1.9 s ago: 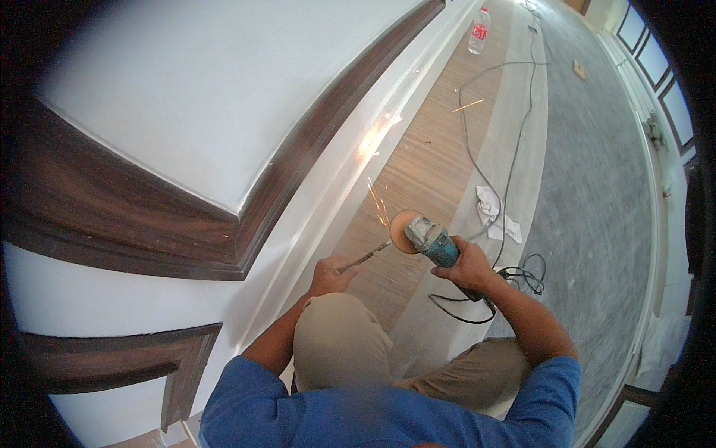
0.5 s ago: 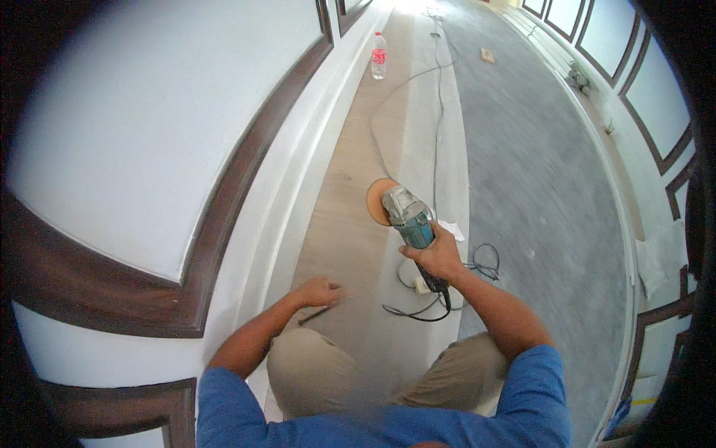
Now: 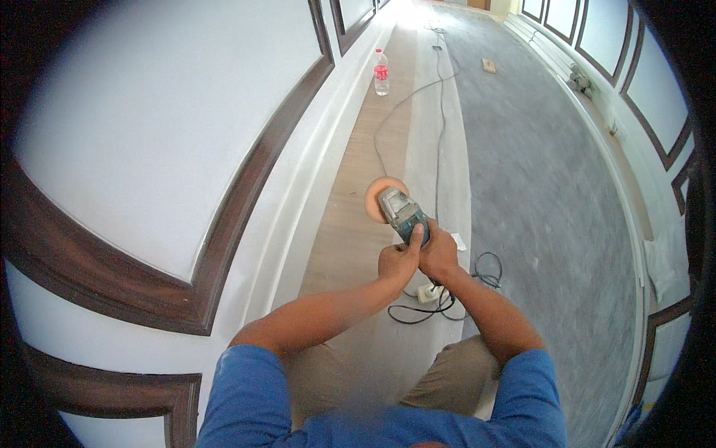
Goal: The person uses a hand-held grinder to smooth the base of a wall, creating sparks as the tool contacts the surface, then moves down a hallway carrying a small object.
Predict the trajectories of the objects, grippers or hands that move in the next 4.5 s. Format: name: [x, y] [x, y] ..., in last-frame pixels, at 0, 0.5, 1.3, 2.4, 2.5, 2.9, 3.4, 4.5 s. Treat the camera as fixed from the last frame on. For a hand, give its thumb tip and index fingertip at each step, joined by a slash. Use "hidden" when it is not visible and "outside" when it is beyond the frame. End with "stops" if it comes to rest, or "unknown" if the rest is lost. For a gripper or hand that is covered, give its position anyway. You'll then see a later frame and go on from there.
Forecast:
teal angle grinder with black cord: [404, 217] [413, 213] [422, 206] [387, 210] [386, 211] [396, 209] [395, 211] [397, 214]
left hand: [421, 230]/[413, 260] [429, 227]/[427, 247] [438, 267]/[437, 246] [408, 270]/[408, 257] [407, 271]/[406, 259] [416, 274]/[415, 261] stops
right hand: [408, 241]/[422, 225] [415, 239]/[433, 220] [407, 215]/[414, 213] [455, 283]/[462, 278] [457, 290]/[459, 280] [459, 294]/[462, 288] [460, 292]/[461, 290] [466, 306]/[468, 305]

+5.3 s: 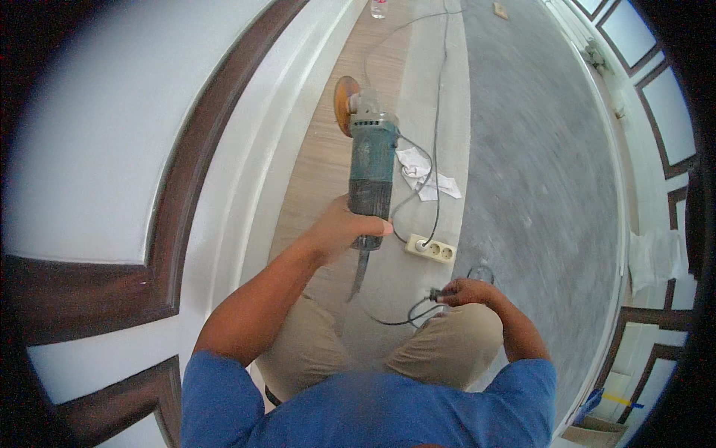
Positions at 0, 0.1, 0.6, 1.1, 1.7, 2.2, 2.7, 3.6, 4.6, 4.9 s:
teal angle grinder with black cord: [373, 160] [385, 157] [391, 159] [380, 155] [418, 188] [447, 214] [415, 231] [424, 257] [426, 243] [452, 271]
left hand: [391, 229]/[390, 216] [396, 229]/[395, 216] [397, 232]/[398, 216] [392, 227]/[386, 205] [383, 245]/[378, 199] [404, 265]/[409, 200] [365, 263]/[391, 208] [369, 280]/[404, 231] [374, 275]/[398, 225] [410, 308]/[441, 253]
right hand: [442, 299]/[449, 298] [441, 269]/[443, 277] [398, 239]/[402, 242] [389, 326]/[380, 311] [607, 208]/[617, 201] [469, 243]/[468, 241] [532, 184]/[526, 166] [531, 171]/[526, 155] [504, 191]/[500, 172] [463, 206]/[465, 196]

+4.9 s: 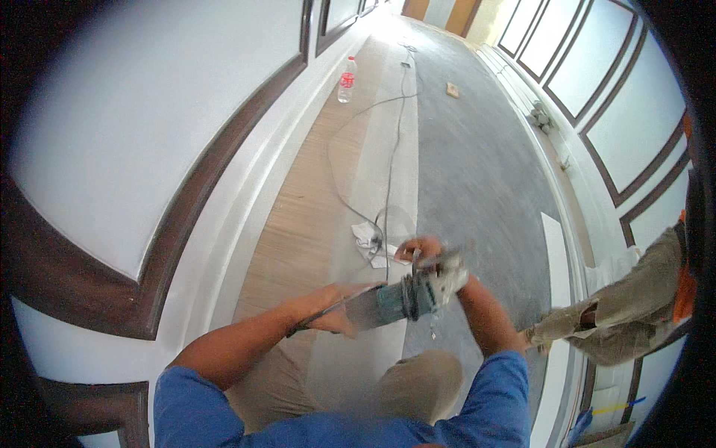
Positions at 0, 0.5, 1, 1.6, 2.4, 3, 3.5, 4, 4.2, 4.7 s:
teal angle grinder with black cord: [394, 301] [331, 208] [376, 294] [360, 209] [396, 313] [349, 238] [403, 279] [383, 234] [403, 245] [396, 288]
left hand: [360, 334]/[383, 289] [329, 257]/[311, 217] [332, 316]/[360, 277] [355, 275]/[343, 227] [356, 328]/[385, 288] [331, 283]/[326, 233] [349, 316]/[371, 274] [361, 281]/[357, 234] [354, 295]/[363, 246] [260, 335]/[251, 326]
right hand: [402, 257]/[405, 250] [401, 312]/[384, 300] [495, 97]/[493, 98] [415, 304]/[418, 305] [432, 177]/[443, 171] [402, 286]/[393, 270] [405, 260]/[404, 260] [363, 229]/[354, 239] [384, 247]/[384, 251] [384, 298]/[375, 311]

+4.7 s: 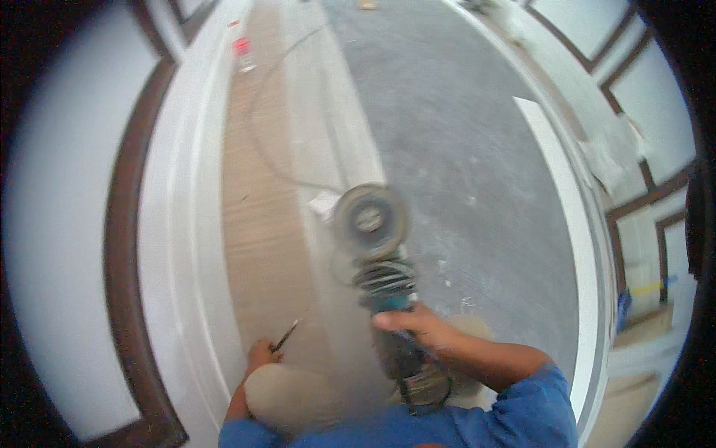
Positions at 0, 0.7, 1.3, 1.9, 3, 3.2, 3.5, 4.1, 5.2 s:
teal angle grinder with black cord: [387, 291] [420, 265] [586, 339] [528, 437] [518, 435] outside outside outside hidden
thin metal chisel: [284, 337] [217, 301] [259, 314] hidden [646, 291] [635, 314] [615, 389] [601, 425] hidden
left hand: [281, 356]/[269, 350] [223, 313]/[218, 319] [267, 311]/[248, 322] [558, 155]/[547, 151] [647, 290]/[646, 287] [635, 314]/[635, 311] [619, 383]/[617, 382] [605, 424]/[603, 421] unknown
right hand: [376, 318]/[374, 325] [411, 259]/[393, 276] [584, 326]/[568, 332] [525, 423]/[512, 430] [535, 418]/[503, 419] [539, 440]/[515, 439] outside outside unknown

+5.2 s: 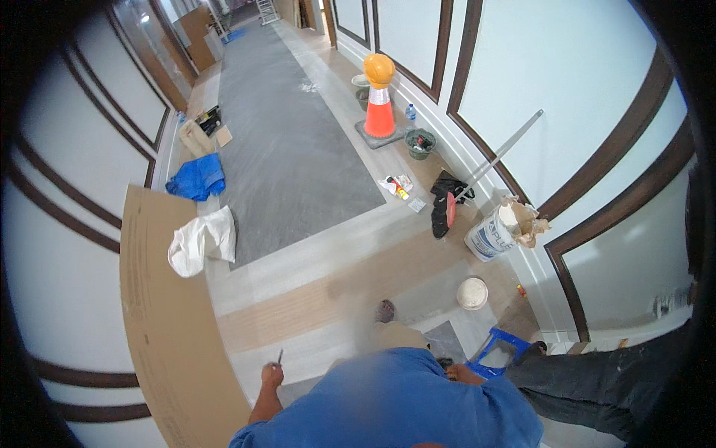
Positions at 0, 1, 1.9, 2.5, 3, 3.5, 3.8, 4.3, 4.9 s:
teal angle grinder with black cord: [445, 364] [414, 226] [422, 147] [418, 148] [419, 143] [419, 143] hidden hidden hidden
thin metal chisel: [280, 358] [275, 163] [286, 147] [292, 137] [279, 128] [268, 89] [258, 101] [249, 106] [241, 63]
left hand: [283, 362]/[284, 363] [273, 168]/[277, 172] [282, 142]/[282, 148] [288, 132]/[288, 138] [274, 127]/[276, 131] [268, 89]/[270, 92] [260, 100]/[261, 102] [249, 104]/[248, 108] [244, 61]/[242, 65]
right hand: [444, 381]/[446, 374] [407, 240]/[419, 246] [414, 155]/[422, 162] [408, 154]/[421, 162] [409, 149]/[416, 158] [347, 143]/[349, 146] [357, 111]/[362, 112] [311, 63]/[312, 64] [325, 63]/[327, 63]

